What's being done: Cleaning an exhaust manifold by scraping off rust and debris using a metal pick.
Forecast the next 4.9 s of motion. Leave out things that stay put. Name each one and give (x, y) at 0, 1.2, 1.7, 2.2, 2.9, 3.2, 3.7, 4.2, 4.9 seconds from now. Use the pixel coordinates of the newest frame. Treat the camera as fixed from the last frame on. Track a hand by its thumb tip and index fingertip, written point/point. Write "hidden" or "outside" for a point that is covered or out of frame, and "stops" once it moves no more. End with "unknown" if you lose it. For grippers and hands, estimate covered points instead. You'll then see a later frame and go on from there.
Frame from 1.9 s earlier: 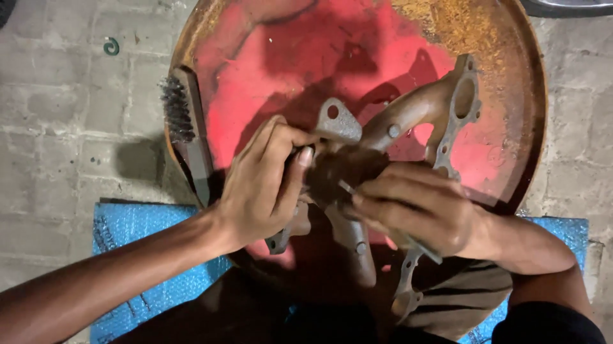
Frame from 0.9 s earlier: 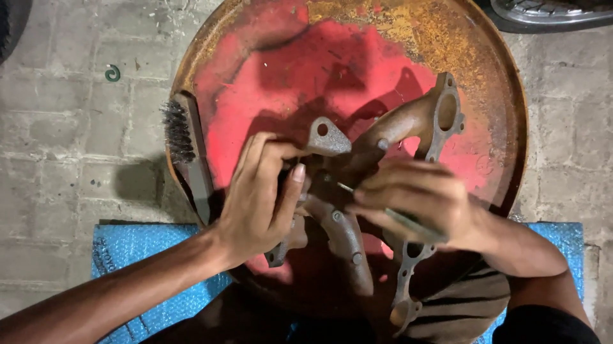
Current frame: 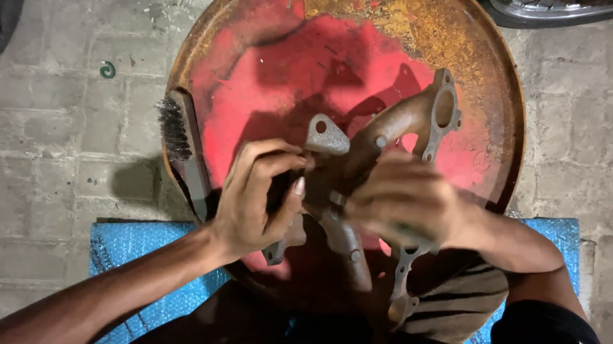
thin metal pick: (385, 220) (381, 229) (379, 238) (380, 220) (383, 229) (387, 220) (386, 220) (384, 217) (383, 215)
left hand: (302, 182)/(297, 158) (300, 183)/(299, 159) (299, 182)/(302, 156) (292, 173)/(302, 157) (293, 175)/(303, 159) (292, 175)/(304, 159) (294, 176)/(305, 160) (298, 184)/(299, 157) (298, 183)/(301, 156)
right hand: (353, 225)/(360, 220) (354, 237)/(351, 228) (345, 237)/(350, 228) (355, 221)/(359, 216) (350, 229)/(355, 222) (349, 234)/(352, 211) (351, 226)/(352, 209) (365, 220)/(347, 208) (360, 210)/(355, 201)

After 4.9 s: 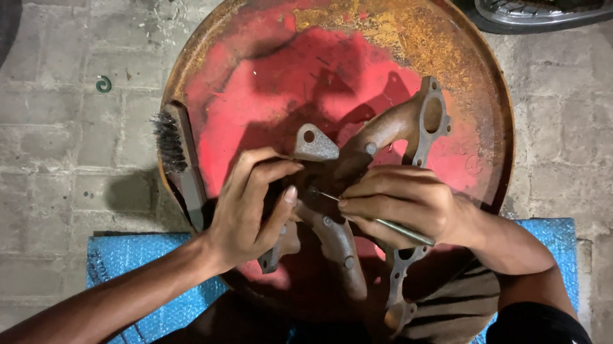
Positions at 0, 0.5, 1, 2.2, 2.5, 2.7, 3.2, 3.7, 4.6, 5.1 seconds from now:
thin metal pick: (375, 219) (375, 216) (367, 244) (375, 238) (374, 242) (366, 251) (372, 227) (370, 225) (367, 224) (364, 242)
right hand: (353, 215)/(348, 206) (351, 225)/(349, 203) (353, 250)/(342, 235) (348, 236)/(348, 229) (351, 238)/(346, 235) (350, 252)/(336, 243) (351, 230)/(347, 223) (352, 228)/(344, 213) (347, 230)/(339, 217) (344, 247)/(336, 235)

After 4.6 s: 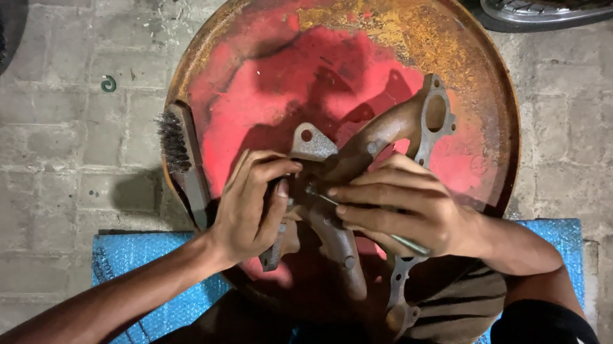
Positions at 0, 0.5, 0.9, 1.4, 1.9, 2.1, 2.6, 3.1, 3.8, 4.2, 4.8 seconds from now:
thin metal pick: (370, 223) (366, 241) (375, 216) (377, 213) (371, 231) (367, 241) (372, 228) (373, 218) (368, 241) (371, 234) (368, 238)
right hand: (350, 228)/(341, 215) (346, 245)/(339, 234) (354, 218)/(347, 206) (354, 213)/(350, 204) (346, 235)/(338, 230) (350, 246)/(334, 234) (349, 229)/(343, 224) (352, 221)/(340, 211) (356, 243)/(338, 242) (346, 229)/(343, 233) (352, 246)/(336, 236)

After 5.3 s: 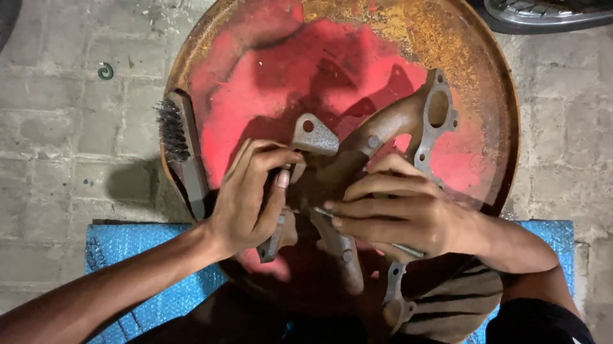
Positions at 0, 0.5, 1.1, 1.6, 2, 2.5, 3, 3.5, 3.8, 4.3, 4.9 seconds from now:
thin metal pick: (368, 233) (373, 223) (369, 233) (378, 213) (369, 232) (370, 231) (374, 216) (377, 206) (377, 209) (377, 207) (378, 212)
right hand: (355, 238)/(339, 229) (353, 231)/(339, 211) (354, 236)/(337, 229) (352, 215)/(348, 207) (355, 237)/(341, 236) (350, 231)/(335, 225) (351, 220)/(347, 208) (350, 212)/(346, 201) (348, 211)/(347, 204) (350, 209)/(341, 198) (353, 213)/(344, 204)

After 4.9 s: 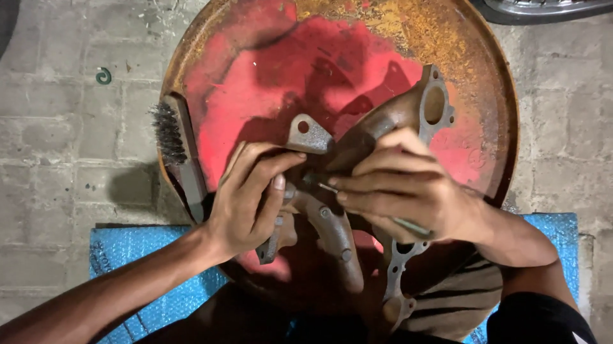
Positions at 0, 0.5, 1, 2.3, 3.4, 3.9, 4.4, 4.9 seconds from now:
thin metal pick: (374, 209) (376, 205) (369, 231) (373, 217) (374, 221) (366, 242) (370, 229) (383, 212)
right hand: (350, 211)/(340, 202) (351, 208)/(345, 199) (348, 233)/(336, 229) (357, 212)/(340, 203) (351, 225)/(342, 217) (353, 242)/(335, 240) (350, 234)/(339, 224) (359, 214)/(353, 202)

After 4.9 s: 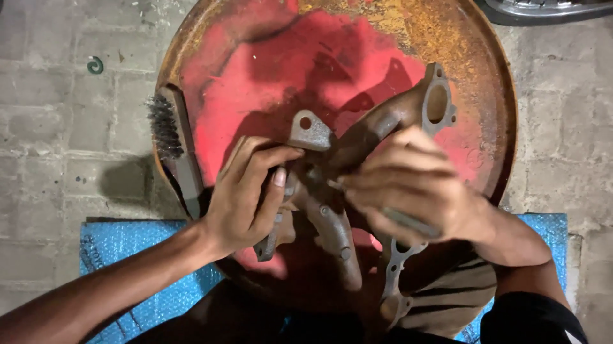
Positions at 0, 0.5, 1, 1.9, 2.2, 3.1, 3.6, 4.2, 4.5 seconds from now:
thin metal pick: (383, 208) (388, 206) (385, 223) (387, 211) (378, 214) (384, 203) (402, 189) (397, 180) (396, 187)
right hand: (359, 210)/(353, 198) (364, 197)/(356, 194) (361, 222)/(349, 214) (359, 196)/(353, 187) (354, 211)/(350, 196) (354, 194)/(353, 185) (370, 175)/(370, 162) (355, 183)/(359, 159) (362, 182)/(353, 172)

